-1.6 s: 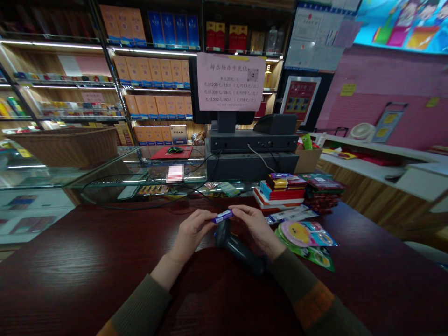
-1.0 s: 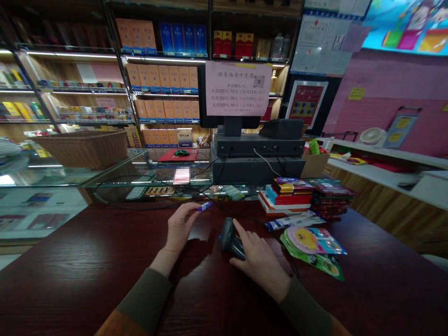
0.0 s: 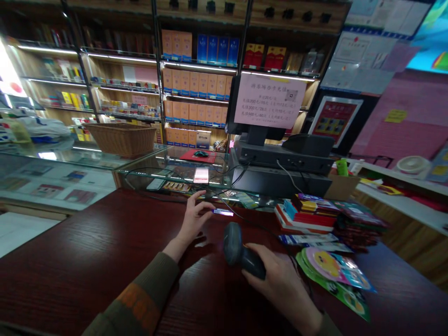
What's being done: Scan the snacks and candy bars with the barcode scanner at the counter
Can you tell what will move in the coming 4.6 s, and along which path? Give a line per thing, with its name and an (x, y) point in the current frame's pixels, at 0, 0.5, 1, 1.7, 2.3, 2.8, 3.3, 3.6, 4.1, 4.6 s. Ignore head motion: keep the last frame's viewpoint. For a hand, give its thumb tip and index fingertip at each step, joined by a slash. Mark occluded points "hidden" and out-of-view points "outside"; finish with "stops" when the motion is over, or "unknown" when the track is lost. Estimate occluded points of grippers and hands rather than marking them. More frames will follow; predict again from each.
purple candy stick: (223, 212) (223, 213) (222, 212) (224, 212) (222, 213) (204, 212) (179, 230) (163, 232) (145, 239) (143, 241)
black barcode scanner: (243, 254) (240, 253) (239, 259) (242, 263) (263, 271) stops
left hand: (211, 211)/(213, 210) (212, 212)/(213, 210) (211, 212)/(213, 210) (214, 213)/(214, 209) (216, 214)/(212, 212) (204, 213)/(201, 203) (182, 233)/(181, 218) (163, 235)/(167, 220) (147, 242)/(158, 227) (148, 238)/(158, 222)
right hand: (251, 268)/(244, 249) (250, 269)/(240, 248) (251, 275)/(240, 241) (252, 252)/(245, 237) (236, 218)/(232, 213) (210, 225)/(206, 222) unknown

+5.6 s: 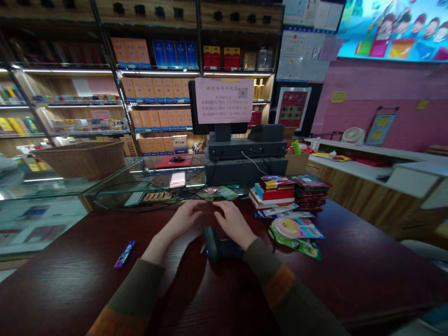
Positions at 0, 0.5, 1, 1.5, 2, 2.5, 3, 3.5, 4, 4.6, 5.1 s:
purple candy stick: (270, 177) (270, 177) (271, 178) (272, 178) (254, 179) (222, 194) (207, 207) (210, 212) (208, 212) (207, 213) (195, 209)
left hand: (201, 213)/(208, 203) (239, 204)/(245, 192) (267, 188)/(265, 172) (272, 189)/(266, 174) (253, 184)/(248, 171) (216, 196)/(215, 188) (197, 211)/(199, 205) (198, 216)/(201, 212) (196, 217)/(201, 214) (193, 218)/(199, 213) (183, 213)/(188, 209)
right hand: (217, 213)/(211, 205) (262, 199)/(257, 193) (284, 182)/(280, 176) (283, 181)/(279, 174) (265, 185)/(263, 176) (233, 203)/(230, 189) (219, 218)/(213, 202) (217, 214)/(216, 205) (216, 213)/(214, 208) (215, 215)/(213, 207) (224, 251)/(221, 226)

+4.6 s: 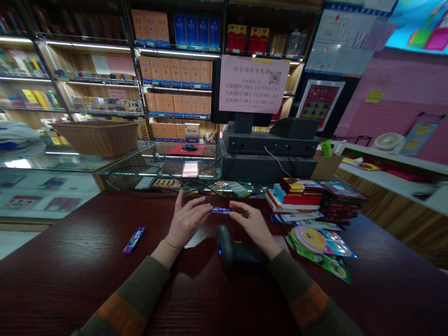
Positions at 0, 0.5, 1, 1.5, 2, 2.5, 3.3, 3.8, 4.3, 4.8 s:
black barcode scanner: (238, 251) (236, 249) (237, 239) (234, 231) (228, 237) (228, 244) (232, 253) stops
purple candy stick: (221, 210) (209, 204) (203, 205) (200, 202) (199, 203) (199, 202) (202, 202) (195, 208) (181, 219) (164, 233)
left hand: (206, 213)/(214, 209) (196, 207)/(202, 204) (191, 207)/(195, 204) (188, 205)/(193, 202) (187, 205)/(193, 202) (187, 205)/(192, 201) (189, 206)/(194, 203) (181, 214)/(187, 210) (171, 231)/(177, 226) (158, 245)/(164, 242)
right hand: (231, 213)/(229, 204) (238, 255)/(236, 226) (242, 254)/(240, 237) (238, 240)/(235, 221) (233, 246)/(229, 229) (233, 257)/(228, 232) (233, 223)/(227, 215) (209, 206)/(203, 199) (191, 204)/(185, 206) (165, 218)/(163, 226)

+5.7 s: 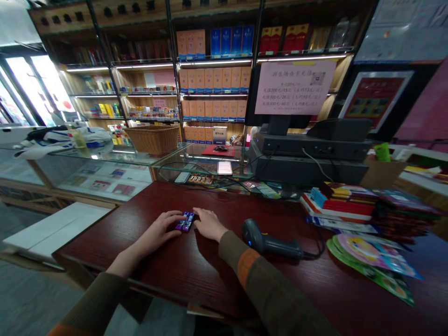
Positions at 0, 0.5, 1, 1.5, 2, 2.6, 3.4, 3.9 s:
left hand: (181, 230)/(187, 219) (184, 228)/(191, 222) (189, 224)/(195, 218) (191, 215)/(202, 207) (226, 203)/(234, 199) (279, 205)/(288, 203) (323, 205)/(328, 190) (320, 205)/(318, 187)
right hand: (196, 222)/(191, 209) (196, 222)/(193, 208) (199, 220)/(197, 206) (207, 214)/(204, 200) (248, 204)/(240, 193) (310, 209)/(301, 198) (370, 212)/(364, 205) (368, 215)/(365, 207)

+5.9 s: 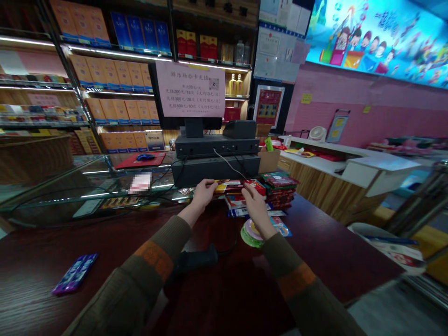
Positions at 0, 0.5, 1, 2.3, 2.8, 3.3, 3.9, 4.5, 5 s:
bunch of yellow and brown chocolate bars: (228, 187) (210, 210) (212, 215) (218, 219) stops
red snack box with blue end: (237, 196) (237, 196) (237, 196) (246, 190) (243, 189) (235, 189) (235, 189) (230, 191) (206, 201)
left hand: (217, 183)/(216, 183) (200, 206)/(194, 205) (203, 216)/(197, 210) (231, 190)/(231, 189) (228, 189)/(226, 188) (225, 188)/(225, 189) (227, 187)/(226, 189) (217, 189)/(218, 191) (197, 199)/(195, 201)
right hand: (244, 189)/(242, 183) (221, 211)/(221, 206) unknown

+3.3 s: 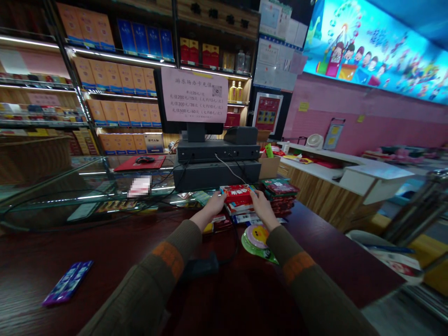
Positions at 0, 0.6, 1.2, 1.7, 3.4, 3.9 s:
red snack box with blue end: (237, 195) (237, 195) (232, 197) (204, 212) (189, 220) (189, 212)
left hand: (226, 193)/(226, 194) (228, 193)/(227, 194) (218, 194)/(219, 196) (198, 204)/(196, 207) (190, 212)/(187, 205) (189, 206)/(189, 206)
right hand: (253, 191)/(254, 191) (252, 190)/(253, 192) (245, 196)/(244, 193) (225, 204)/(222, 199) (218, 208)/(216, 207) (217, 204)/(215, 203)

